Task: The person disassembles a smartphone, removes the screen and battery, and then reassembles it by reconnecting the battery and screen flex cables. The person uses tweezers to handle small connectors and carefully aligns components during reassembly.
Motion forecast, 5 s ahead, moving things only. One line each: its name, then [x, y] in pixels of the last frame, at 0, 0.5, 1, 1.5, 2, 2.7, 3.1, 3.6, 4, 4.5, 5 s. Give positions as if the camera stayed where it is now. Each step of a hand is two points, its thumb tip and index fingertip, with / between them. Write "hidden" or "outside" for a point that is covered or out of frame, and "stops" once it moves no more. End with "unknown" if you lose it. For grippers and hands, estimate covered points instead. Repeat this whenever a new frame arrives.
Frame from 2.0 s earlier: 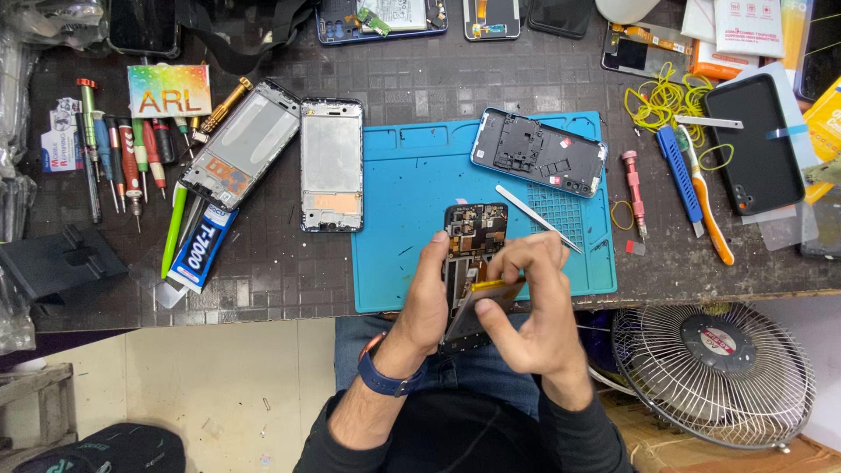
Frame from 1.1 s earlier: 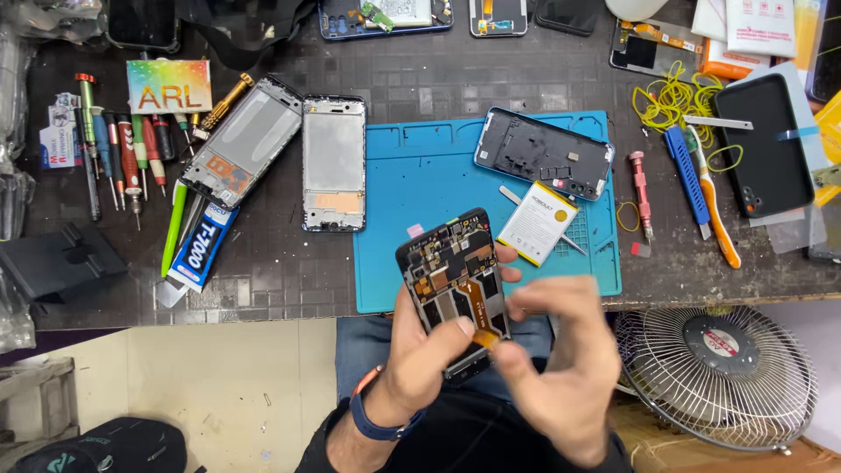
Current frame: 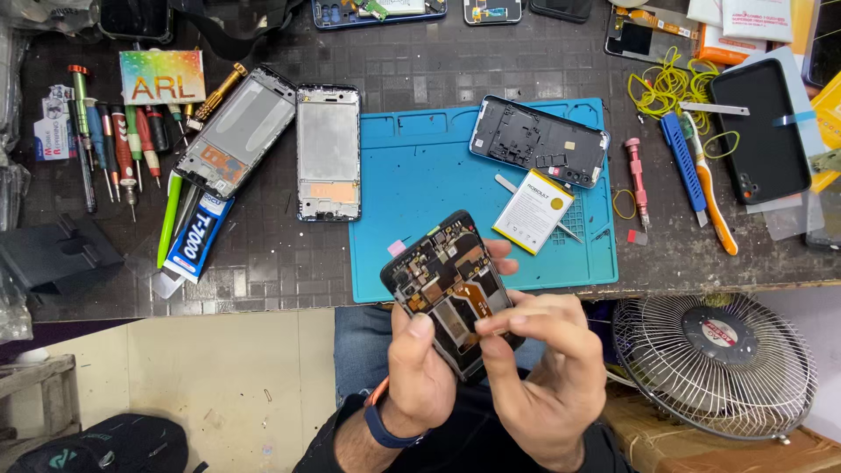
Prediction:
phone chassis with motherboard and orange flex cable: [453, 296] [455, 279] [453, 268] [475, 268] [468, 266] [473, 270] [475, 270] [463, 259] stops
left hand: [423, 314]/[470, 240] [408, 290]/[472, 235] [403, 233]/[466, 203] [437, 225]/[488, 228] [432, 216]/[497, 221] [437, 226]/[487, 231] [437, 226]/[488, 233] [419, 221]/[483, 212] [421, 223]/[474, 194] stops
right hand: [481, 332]/[516, 323] [456, 318]/[472, 290] [464, 315]/[469, 273] [471, 274]/[475, 259] [481, 297]/[474, 286] [466, 272]/[472, 262] [470, 273]/[474, 264] [478, 292]/[482, 276] [460, 319]/[486, 264] [473, 303]/[470, 285] [463, 289]/[464, 277]

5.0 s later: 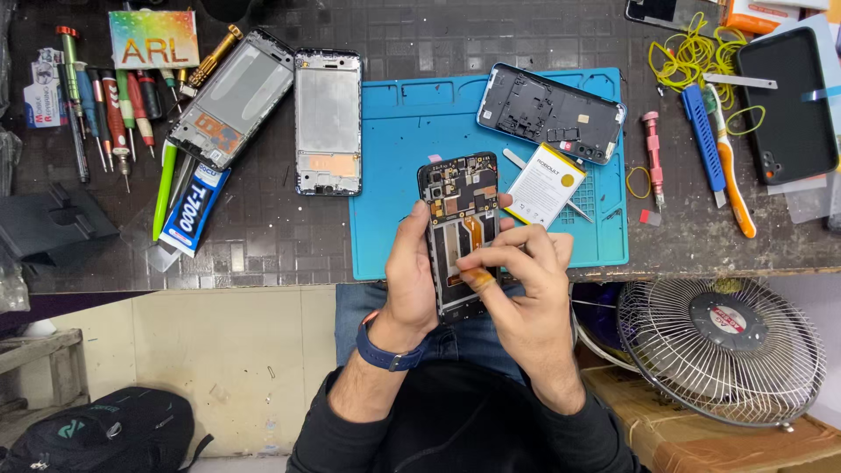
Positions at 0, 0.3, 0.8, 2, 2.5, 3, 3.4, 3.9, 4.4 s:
phone chassis with motherboard and orange flex cable: [464, 236] [460, 233] [477, 234] [541, 160] [504, 172] [469, 177] [449, 189] stops
phone display panel with flex cable: [427, 234] [423, 231] [443, 235] [414, 241] [414, 239] [401, 241] [392, 237] [423, 237] [434, 223]
red protective film: hidden hidden hidden [432, 291] [434, 291] [424, 296] [415, 289] [436, 287] [433, 279]
left hand: [417, 201]/[479, 175] [411, 197]/[476, 172] [455, 216]/[477, 182] [353, 193]/[437, 163] [349, 193]/[435, 163] [329, 199]/[413, 161] [325, 193]/[405, 156] [368, 187]/[443, 167] [380, 167]/[454, 149]
right hand: [463, 273]/[464, 261] [469, 290]/[466, 281] [460, 308]/[518, 236] [541, 215]/[534, 161] [522, 232]/[501, 183] [485, 235]/[463, 195] [460, 265]/[451, 204] [431, 288]/[430, 237] [444, 271]/[446, 251]

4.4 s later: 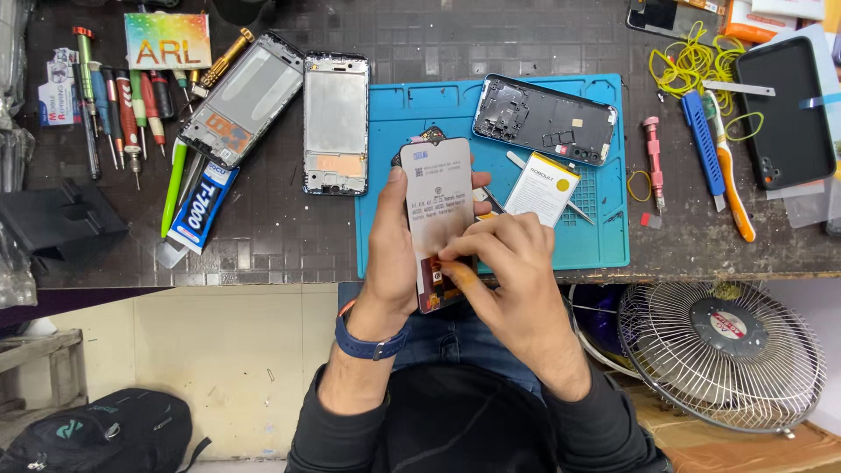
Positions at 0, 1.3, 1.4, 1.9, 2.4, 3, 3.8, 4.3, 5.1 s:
phone display panel with flex cable: [440, 223] [431, 216] [431, 215] [411, 207] [374, 212] [389, 228] [379, 218] [386, 214] [388, 230]
red protective film: [438, 279] [439, 274] [439, 273] [468, 294] [472, 277] [476, 287] [481, 310] [474, 323] [439, 299]
left hand: [388, 168]/[460, 152] [382, 157]/[448, 147] [380, 158]/[451, 149] [348, 163]/[414, 130] [334, 200]/[358, 150] [368, 227]/[390, 168] [344, 203]/[381, 156] [343, 185]/[385, 146] [374, 205]/[358, 190]
right hand: [448, 270]/[451, 251] [451, 287]/[450, 270] [452, 291]/[452, 273] [477, 320]/[471, 299] [529, 305]/[492, 286] [486, 285]/[496, 241] [502, 324]/[495, 317] [494, 331]/[490, 328] [449, 296]/[442, 277]

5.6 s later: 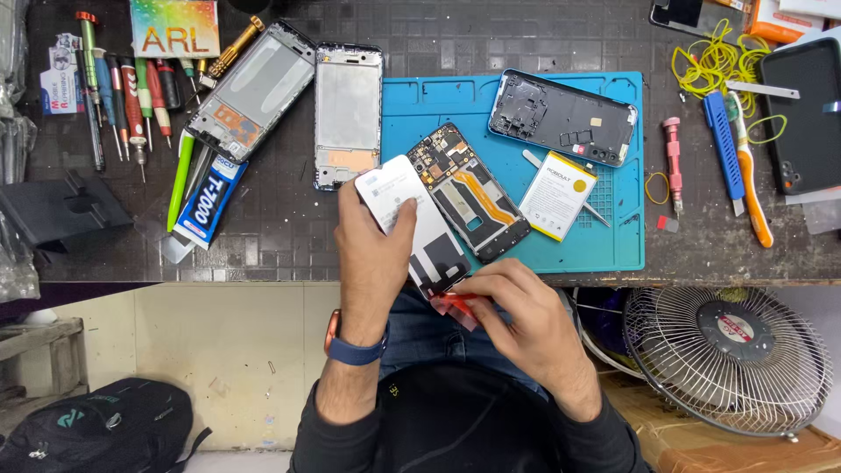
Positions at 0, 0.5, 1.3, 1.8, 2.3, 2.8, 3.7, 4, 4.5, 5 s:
phone display panel with flex cable: [413, 226] [412, 203] [362, 167] [362, 167] [363, 166] [361, 165] [409, 207] [495, 271] [483, 379] [492, 389]
red protective film: [456, 306] [453, 287] [413, 247] [411, 255] [426, 262] [443, 292] [562, 238] stops
left hand: [409, 203]/[377, 178] [410, 177]/[369, 151] [352, 136]/[292, 106] [353, 139]/[291, 111] [354, 137]/[293, 111] [353, 139]/[288, 111] [346, 207]/[347, 181] [445, 305]/[442, 267] [482, 344]/[505, 319] [503, 363]/[515, 348]
right hand: [472, 303]/[463, 284] [471, 286]/[463, 266] [429, 234]/[419, 224] [417, 256]/[411, 247] [433, 277]/[426, 268] [450, 312]/[448, 303] [489, 321]/[529, 271] [544, 282]/[583, 239] [503, 359]/[520, 303] [501, 354]/[525, 339]

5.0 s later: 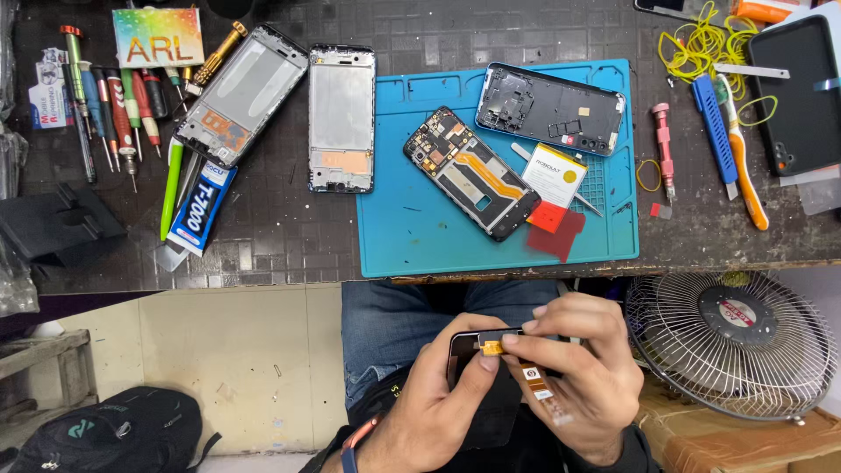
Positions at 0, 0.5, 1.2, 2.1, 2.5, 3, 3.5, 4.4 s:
phone display panel with flex cable: [485, 384] [499, 397] [500, 400] [494, 392] [489, 387] [481, 374] [480, 369] [475, 367]
left hand: [496, 357]/[508, 341] [491, 373]/[506, 348] [492, 378]/[504, 354] [479, 376]/[496, 343] [470, 358]/[492, 343] [474, 339]/[491, 328] [467, 332]/[487, 321] [465, 329]/[490, 317]
right hand: [493, 348]/[514, 332] [493, 368]/[520, 356] [490, 365]/[516, 367] [482, 364]/[510, 352] [492, 355]/[507, 343] [490, 356]/[508, 364] [493, 351]/[510, 371] [478, 357]/[496, 361]

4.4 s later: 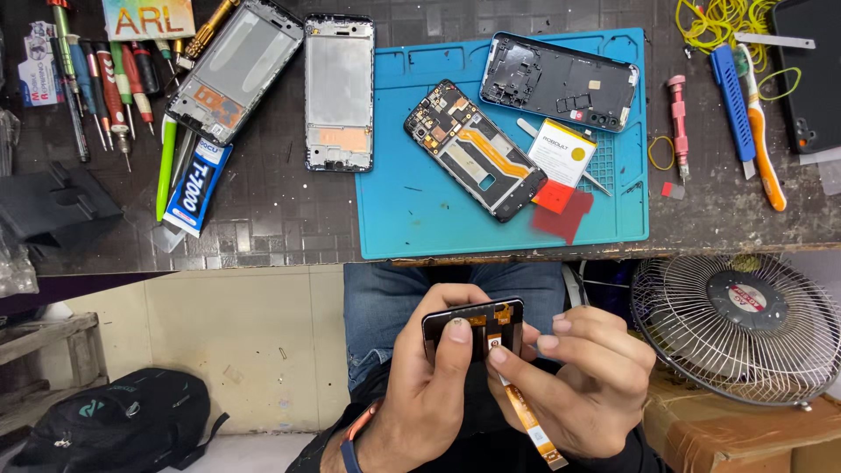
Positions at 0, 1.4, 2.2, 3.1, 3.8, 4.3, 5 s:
phone display panel with flex cable: [473, 359] [471, 354] [458, 339] [457, 327] [459, 329] [458, 327] [451, 326]
left hand: [463, 320]/[490, 307] [460, 313]/[485, 304] [435, 292]/[465, 276] [440, 267]/[467, 253] [472, 287]/[468, 258] [469, 286]/[465, 255] [465, 283]/[461, 254]
right hand: [478, 348]/[495, 354] [486, 341]/[486, 349] [483, 361]/[480, 360] [486, 362]/[489, 370] [482, 360]/[485, 362] [481, 360]/[483, 358] [467, 393]/[481, 363]

